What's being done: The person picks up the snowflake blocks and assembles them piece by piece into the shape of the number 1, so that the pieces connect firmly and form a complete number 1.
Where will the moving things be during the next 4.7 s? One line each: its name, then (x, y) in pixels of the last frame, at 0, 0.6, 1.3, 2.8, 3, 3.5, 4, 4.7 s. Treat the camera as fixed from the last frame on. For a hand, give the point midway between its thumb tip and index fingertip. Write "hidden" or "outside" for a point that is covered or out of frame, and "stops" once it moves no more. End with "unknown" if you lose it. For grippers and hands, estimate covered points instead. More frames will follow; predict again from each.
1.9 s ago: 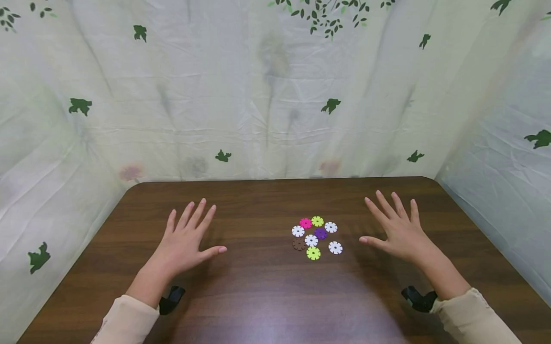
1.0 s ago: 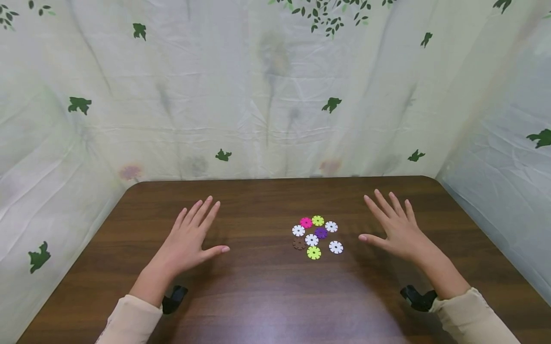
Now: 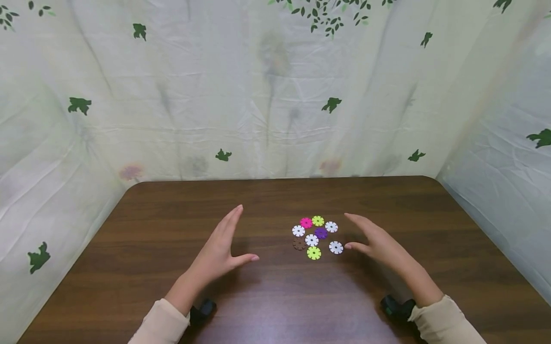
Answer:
brown snowflake block: (299, 245) (299, 245) (299, 245) (298, 244) (298, 243) (298, 232) (293, 226) (293, 220)
white snowflake block: (336, 247) (336, 247) (336, 247) (336, 248) (337, 247) (337, 242) (329, 227) (310, 217)
left hand: (243, 233) (262, 237) (275, 242) (294, 242) (294, 242) (293, 233) (288, 227) (287, 222)
right hand: (338, 231) (330, 241) (328, 245) (328, 247) (328, 247) (330, 241) (322, 227) (304, 218)

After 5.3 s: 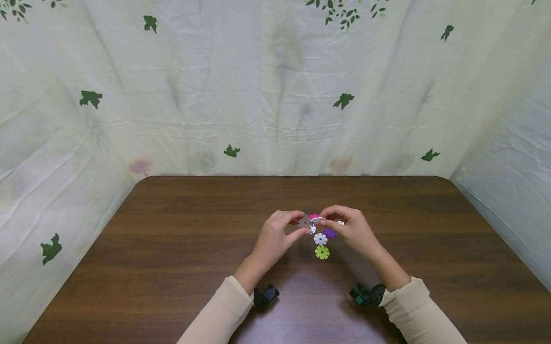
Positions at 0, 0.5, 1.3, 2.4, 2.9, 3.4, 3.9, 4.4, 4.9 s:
brown snowflake block: (305, 222) (305, 222) (302, 223) (297, 225) stops
white snowflake block: (318, 220) (315, 220) (314, 221) (308, 223) stops
right hand: (312, 221) (310, 222) (312, 221) (323, 212) (331, 216) (331, 224) (332, 226) (333, 224) (331, 213)

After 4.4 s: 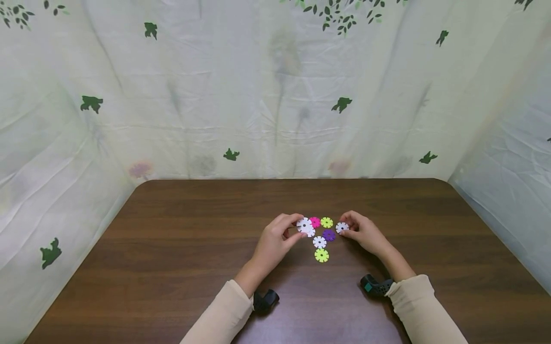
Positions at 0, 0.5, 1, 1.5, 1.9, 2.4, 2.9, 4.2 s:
white snowflake block: (304, 226) (305, 225) (305, 227) (306, 228) (308, 227) (307, 228) (305, 229) (295, 234)
white snowflake block: (342, 227) (337, 216) (326, 221) (321, 224) (317, 227) (319, 225) (317, 226) (307, 231)
right hand: (332, 227) (330, 215) (319, 222) (314, 227) (313, 229) (311, 227) (311, 225) (314, 221)

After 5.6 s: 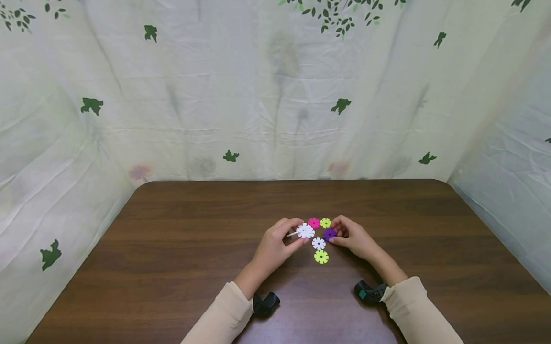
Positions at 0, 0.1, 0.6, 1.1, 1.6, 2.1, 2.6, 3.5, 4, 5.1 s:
purple snowflake block: (330, 234) (330, 233) (328, 225) (321, 224) (318, 228) (316, 229) (316, 232) (313, 230) (309, 234) (305, 231)
right hand: (321, 233) (322, 231) (322, 224) (316, 225) (312, 229) (311, 231) (310, 233) (311, 228) (306, 230) (311, 230)

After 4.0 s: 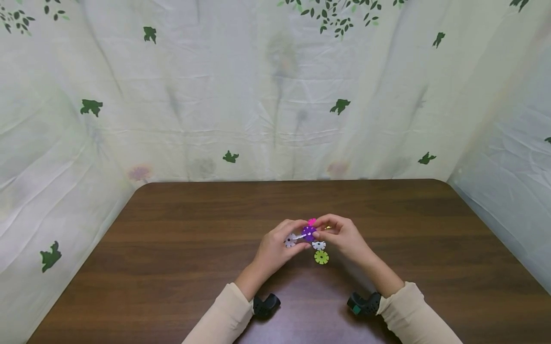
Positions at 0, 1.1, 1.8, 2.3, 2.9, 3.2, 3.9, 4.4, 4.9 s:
yellow-green snowflake block: (321, 257) (321, 257) (321, 257) (321, 257) (322, 260) (324, 256) (326, 242) (320, 227) (316, 229)
right hand: (306, 230) (311, 231) (315, 252) (312, 256) (313, 260) (314, 255) (318, 240) (314, 227) (311, 229)

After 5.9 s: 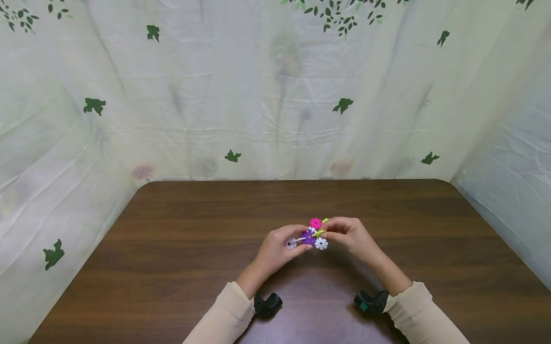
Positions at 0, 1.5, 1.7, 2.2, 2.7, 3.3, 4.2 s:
purple snowflake block: (308, 237) (297, 241) (297, 241) (294, 238) stops
yellow-green snowflake block: (319, 233) (308, 235) (308, 235) (305, 233) stops
white snowflake block: (321, 244) (321, 244) (321, 244) (321, 244) (321, 244) (322, 242) (326, 226)
left hand: (302, 238) (301, 237) (301, 237) (298, 234) stops

